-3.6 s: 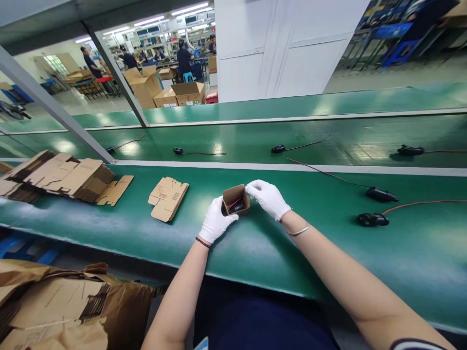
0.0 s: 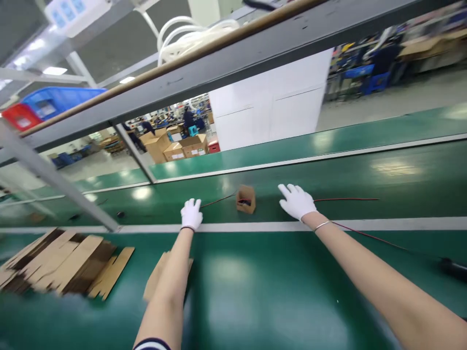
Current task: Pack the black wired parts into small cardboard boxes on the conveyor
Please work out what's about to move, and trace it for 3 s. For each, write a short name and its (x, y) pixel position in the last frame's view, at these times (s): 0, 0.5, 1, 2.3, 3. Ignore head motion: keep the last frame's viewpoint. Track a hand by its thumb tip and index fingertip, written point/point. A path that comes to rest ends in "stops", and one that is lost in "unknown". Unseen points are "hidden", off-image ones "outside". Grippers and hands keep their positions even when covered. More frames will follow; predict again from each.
black part with red wire: (225, 236) (216, 221) (416, 331) (416, 331) (295, 349)
left hand: (202, 214)/(202, 203) (216, 219)/(211, 214) (358, 317)/(342, 283) (249, 324)/(207, 299) outside/(285, 307)
right hand: (278, 200)/(276, 194) (276, 224)/(272, 219) outside outside outside/(297, 322)

